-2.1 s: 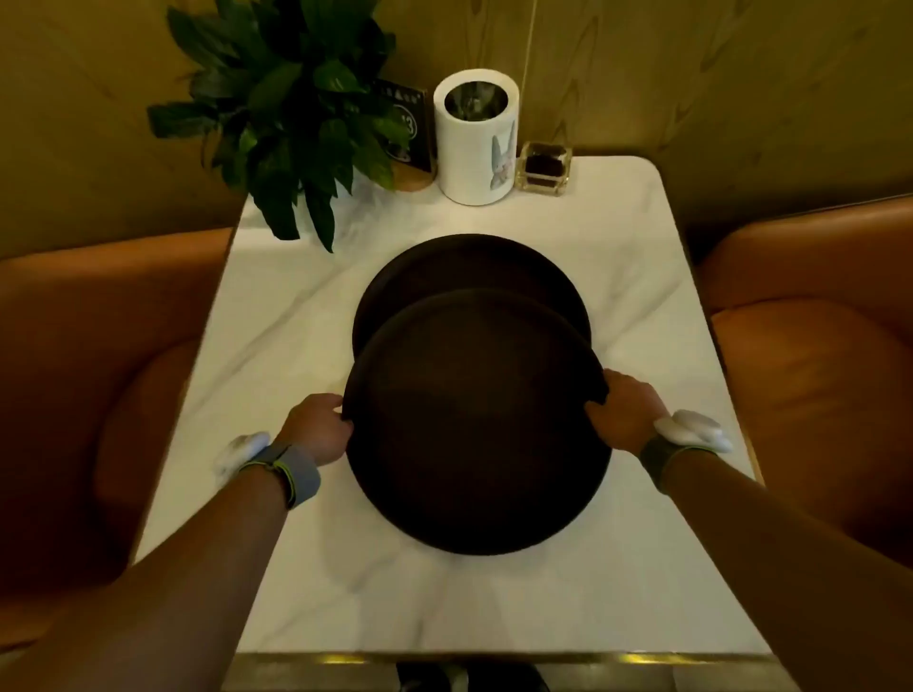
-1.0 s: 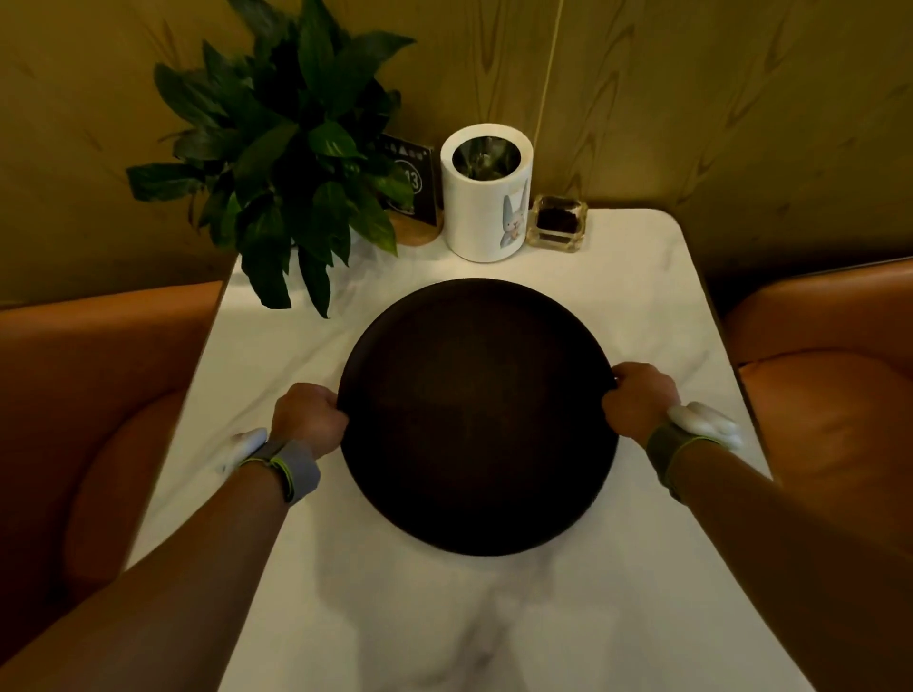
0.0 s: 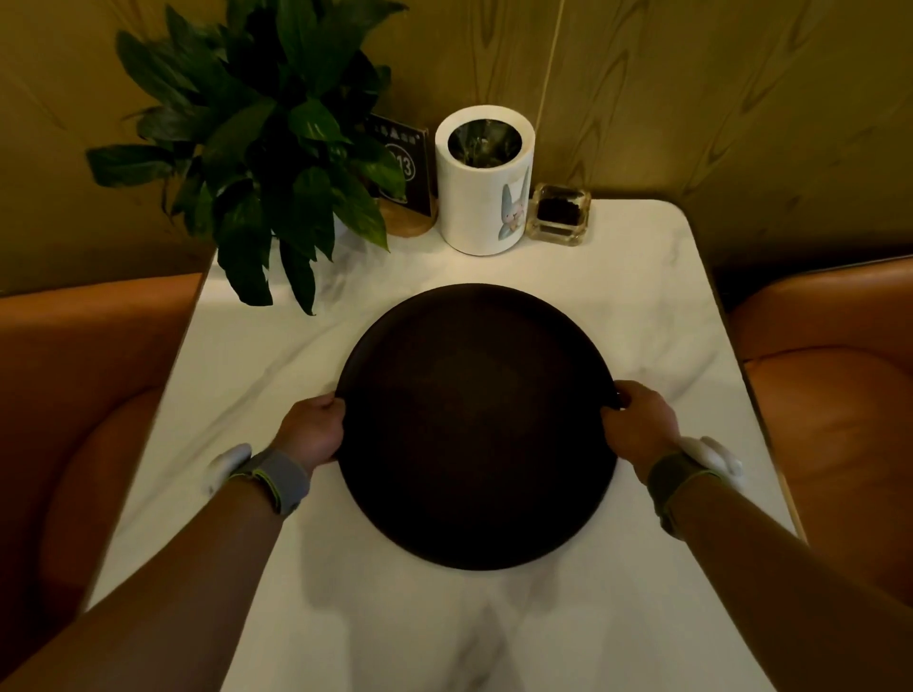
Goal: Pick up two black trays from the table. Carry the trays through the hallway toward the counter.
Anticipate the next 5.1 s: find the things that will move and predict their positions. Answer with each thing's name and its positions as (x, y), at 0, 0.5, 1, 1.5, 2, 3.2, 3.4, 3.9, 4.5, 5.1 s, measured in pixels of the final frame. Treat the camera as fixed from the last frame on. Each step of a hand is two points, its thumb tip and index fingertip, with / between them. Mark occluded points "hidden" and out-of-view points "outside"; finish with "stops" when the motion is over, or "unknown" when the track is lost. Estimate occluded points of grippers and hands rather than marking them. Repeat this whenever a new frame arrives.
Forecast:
round black tray: (476, 425) (475, 431) (480, 405) (469, 353) hidden hidden hidden hidden hidden hidden
left hand: (342, 400)/(356, 400) (339, 416)/(348, 413) (304, 377)/(323, 372) (56, 241)/(111, 250) unknown
right hand: (609, 409)/(602, 391) (614, 420)/(603, 405) (657, 379)/(637, 362) (847, 297)/(804, 252) unknown

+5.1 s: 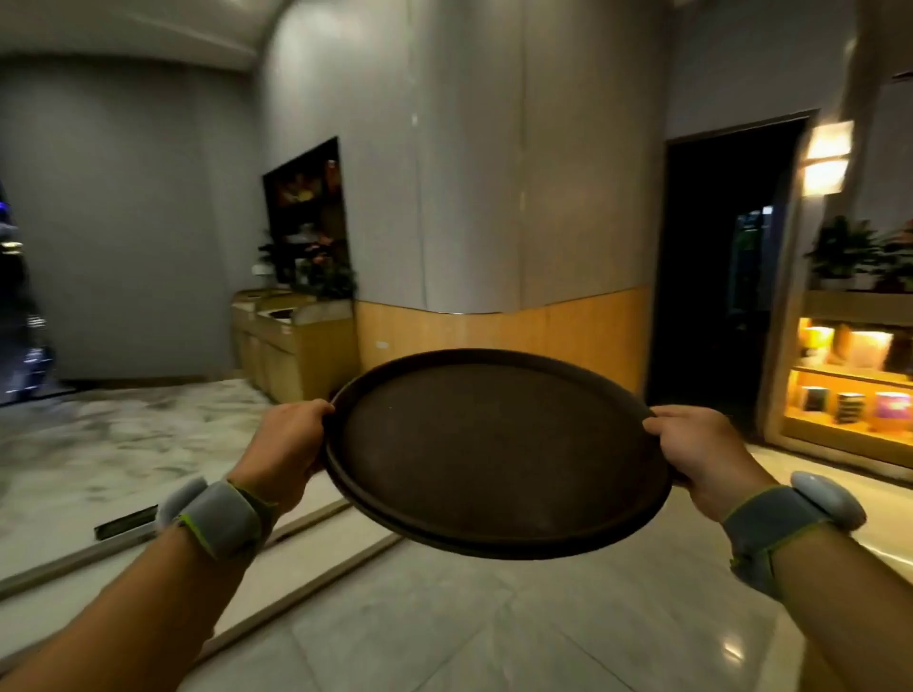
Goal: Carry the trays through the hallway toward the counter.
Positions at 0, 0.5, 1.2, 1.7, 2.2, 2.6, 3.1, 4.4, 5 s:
round black tray: (496, 451) (357, 463) (204, 457) (209, 398) (187, 369) (160, 348) (166, 324) (147, 270) (167, 255)
round black tray: (496, 458) (358, 470) (205, 465) (210, 403) (188, 373) (160, 351) (166, 327) (147, 271) (168, 257)
left hand: (331, 422)/(340, 434) (172, 473)/(205, 462) outside/(19, 472) (69, 399)/(93, 391) (82, 370)/(98, 366) (73, 344)/(85, 341) (102, 323)/(110, 320) (101, 262)/(108, 261) (126, 248)/(131, 247)
right hand: (649, 415)/(631, 411) (479, 408)/(467, 405) (332, 404)/(332, 398) (301, 360)/(299, 356) (257, 341)/(253, 341) (221, 327)/(215, 327) (214, 310)/(207, 307) (184, 264)/(182, 263) (199, 248)/(199, 249)

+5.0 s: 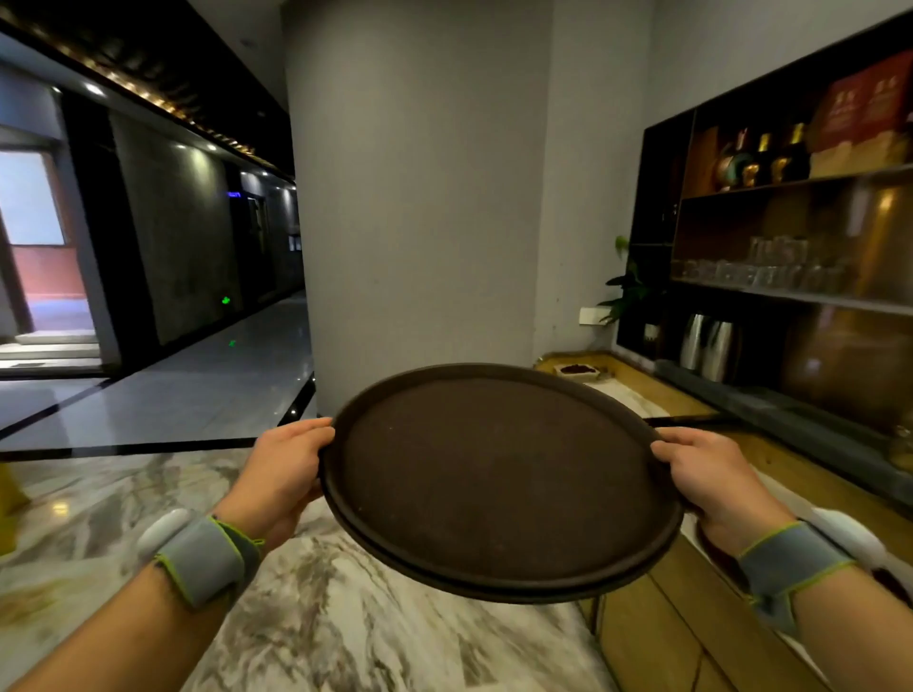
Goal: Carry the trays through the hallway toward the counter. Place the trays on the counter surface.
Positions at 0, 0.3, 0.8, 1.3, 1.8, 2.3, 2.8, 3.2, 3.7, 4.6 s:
round black tray: (501, 478) (489, 407) (466, 345) (535, 333) (661, 347) (749, 356) (799, 391) (817, 431) (793, 501) (781, 557)
round black tray: (501, 488) (489, 414) (465, 350) (534, 337) (659, 351) (746, 359) (795, 394) (812, 435) (788, 504) hidden
left hand: (332, 432)/(353, 419) (356, 375)/(373, 366) (384, 319)/(397, 315) (466, 310)/(477, 308) (595, 321)/(606, 318) (694, 321)/(707, 320) (742, 349)/(754, 349) (747, 389)/(759, 389) (725, 450)/(738, 451) (716, 502)/(730, 503)
right hand: (652, 441)/(638, 433) (606, 378)/(603, 372) (552, 338)/(543, 335) (613, 330)/(605, 326) (759, 345)/(753, 341) (855, 366)/(862, 364) outside outside (905, 556)/outside (875, 627)/(890, 622)

